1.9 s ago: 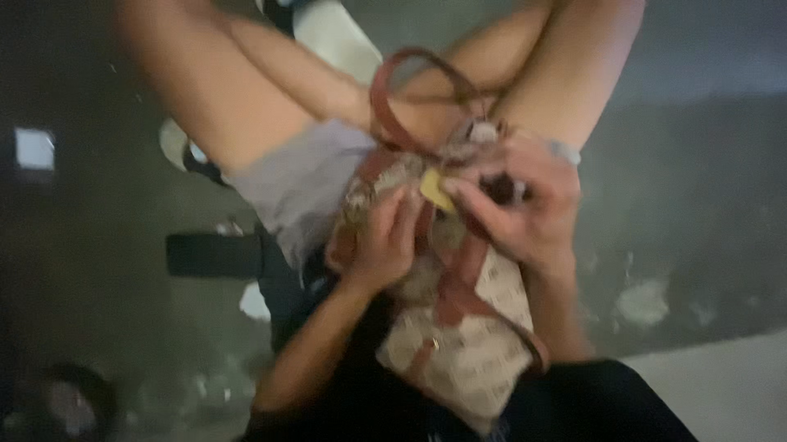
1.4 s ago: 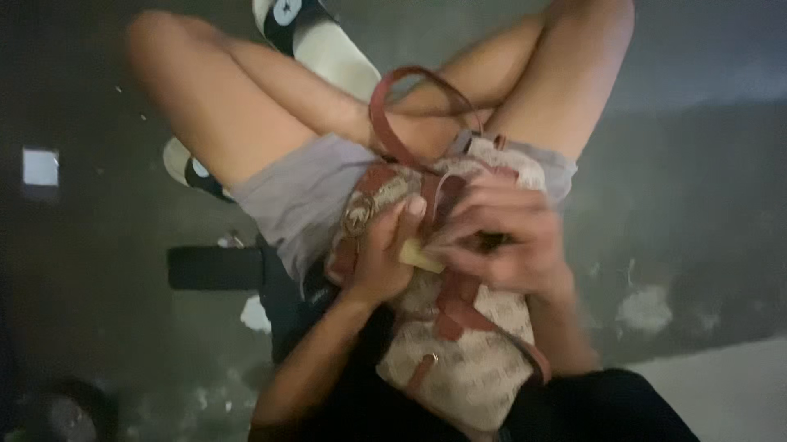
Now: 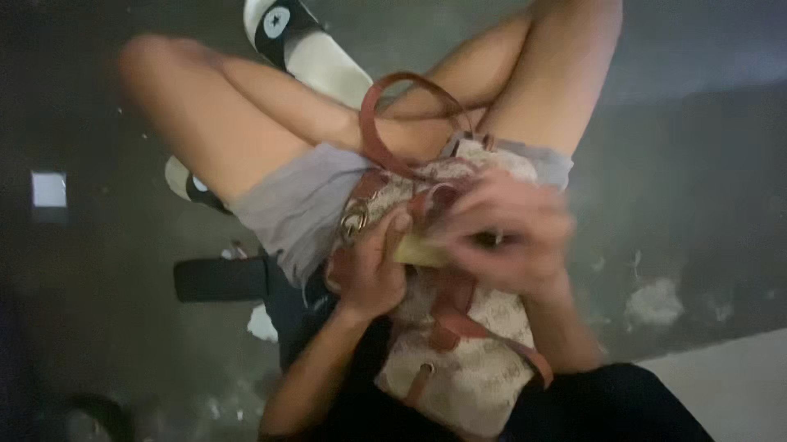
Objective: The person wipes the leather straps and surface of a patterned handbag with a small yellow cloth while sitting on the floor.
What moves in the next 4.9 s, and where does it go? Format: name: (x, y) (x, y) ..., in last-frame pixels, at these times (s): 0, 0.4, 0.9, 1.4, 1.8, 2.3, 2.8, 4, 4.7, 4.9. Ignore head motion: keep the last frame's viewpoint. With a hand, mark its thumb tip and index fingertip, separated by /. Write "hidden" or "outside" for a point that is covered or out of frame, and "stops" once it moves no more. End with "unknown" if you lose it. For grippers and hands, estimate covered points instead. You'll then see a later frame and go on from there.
beige patterned handbag with brown leather straps: (445, 285) (447, 280) (452, 275) (459, 268) (462, 265) (461, 264) (460, 265) (474, 270) (475, 277) (469, 277)
small yellow cloth: (419, 252) (544, 127) (580, 171) (576, 174) (579, 175) (577, 177) (575, 177) (506, 231) (474, 242) (460, 246)
left hand: (391, 210)/(427, 235) (395, 224)/(393, 254) (392, 219)/(408, 249) (422, 253)/(403, 248) (428, 211)/(377, 233) (406, 179)/(363, 212) (360, 174)/(314, 122) (454, 230)/(428, 239) (463, 246)/(435, 257) (466, 248)/(471, 225)
right hand: (425, 232)/(436, 242) (563, 114)/(566, 131) (596, 160)/(595, 172) (594, 160)/(596, 176) (597, 162)/(597, 176) (595, 162)/(594, 178) (594, 164)/(593, 179) (486, 245)/(516, 216) (470, 250)/(480, 220) (473, 255)/(484, 242)

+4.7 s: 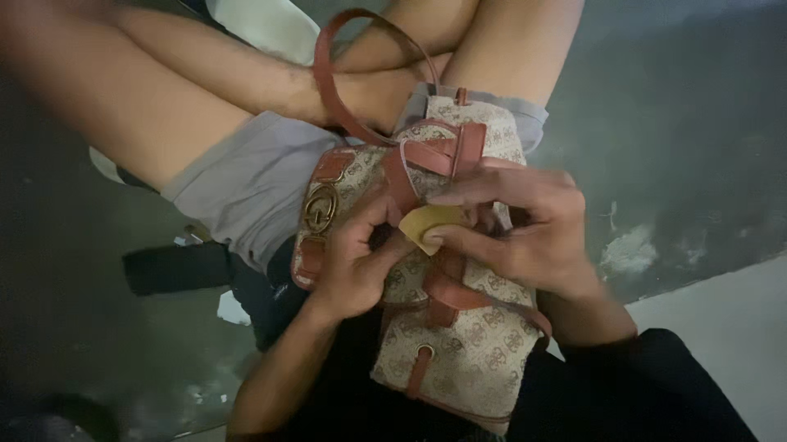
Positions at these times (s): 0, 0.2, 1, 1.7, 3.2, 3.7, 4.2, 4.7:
beige patterned handbag with brown leather straps: (438, 258) (432, 258) (433, 257) (510, 223) (626, 216) (624, 206) (609, 207) (597, 207)
small yellow cloth: (429, 225) (413, 232) (436, 253) (602, 88) (689, 88) (749, 17) (651, 87) (670, 96)
left hand: (420, 226)/(391, 240) (423, 229)/(431, 199) (423, 224)/(408, 237) (506, 94)/(496, 127) (652, 78)/(614, 124) (654, 77)/(606, 111) (641, 79)/(601, 120) (617, 77)/(584, 123)
right hand: (425, 235)/(434, 198) (428, 241)/(440, 225) (432, 270)/(444, 251) (622, 88)/(645, 84) (714, 31)/(732, 51) outside/(779, 3) (681, 44)/(694, 46) (717, 32)/(693, 52)

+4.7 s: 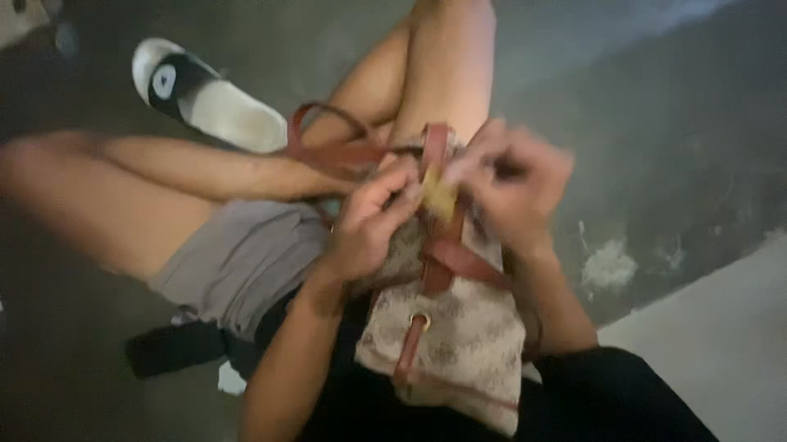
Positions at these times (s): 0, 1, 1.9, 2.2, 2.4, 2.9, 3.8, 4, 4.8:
beige patterned handbag with brown leather straps: (435, 275) (429, 274) (431, 279) (430, 281) (427, 282) (420, 281) (411, 285) stops
small yellow cloth: (439, 196) (456, 208) (438, 208) (432, 206) (425, 221) (451, 177) (404, 226) (403, 230) (465, 157)
left hand: (414, 182)/(406, 214) (416, 179)/(407, 210) (414, 178)/(420, 211) (418, 190)/(421, 223) (394, 191)/(410, 188) (408, 182)/(405, 217) (378, 197)/(392, 190) (389, 186)/(415, 197) (401, 192)/(407, 219)
right hand: (443, 158)/(454, 161) (454, 181)/(467, 149) (429, 188)/(453, 176) (426, 181)/(445, 175) (419, 193)/(450, 187) (464, 142)/(480, 152) (402, 198)/(422, 191) (400, 209)/(418, 201) (482, 140)/(490, 148)

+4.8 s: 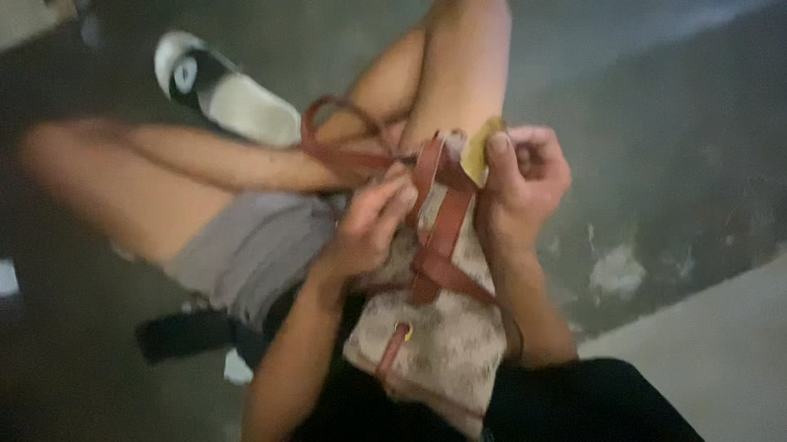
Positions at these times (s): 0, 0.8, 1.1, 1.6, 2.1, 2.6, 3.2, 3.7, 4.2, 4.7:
beige patterned handbag with brown leather straps: (424, 280) (419, 284) (420, 286) (419, 285) (410, 290) (411, 289) (407, 290) stops
small yellow cloth: (480, 152) (434, 190) (423, 218) (467, 155) (415, 220) (416, 199) (410, 207) (417, 187) (404, 212) (445, 203)
left hand: (417, 183)/(421, 211) (417, 194)/(425, 221) (409, 200)/(432, 201) (408, 196)/(420, 221) (403, 194)/(422, 215) (404, 191)/(414, 223) (401, 194)/(401, 225) (398, 193)/(411, 217) (392, 191)/(413, 218) (392, 200)/(406, 219)
right hand: (497, 136)/(505, 144) (436, 163)/(448, 159) (428, 191)/(443, 189) (480, 137)/(489, 143) (410, 200)/(430, 194) (428, 178)/(439, 175) (417, 193)/(430, 193) (413, 172)/(442, 171) (412, 175)/(431, 188) (463, 175)/(465, 178)

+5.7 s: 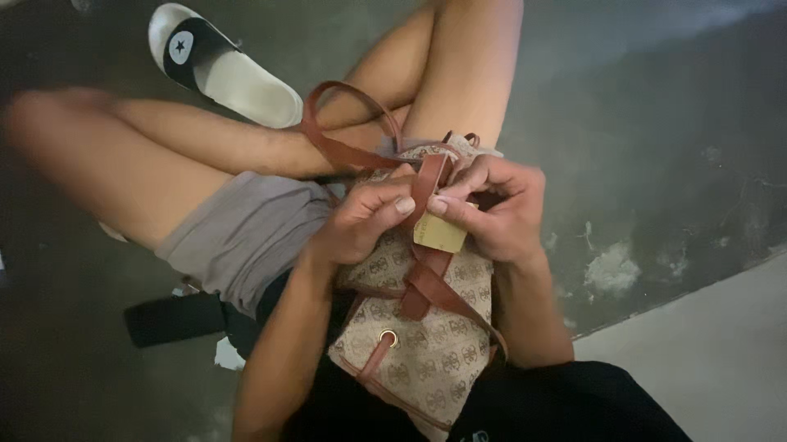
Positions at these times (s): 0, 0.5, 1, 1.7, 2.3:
small yellow cloth: (439, 232) (462, 245) (461, 193) (444, 248) (434, 238)
left hand: (410, 201)/(425, 217) (408, 197)/(401, 225) (423, 229)/(417, 230) (441, 227)/(422, 233) (440, 223)/(421, 230)
right hand: (434, 201)/(453, 197) (447, 221)/(463, 209) (463, 192)/(489, 182) (426, 239)/(449, 242) (438, 237)/(457, 233)

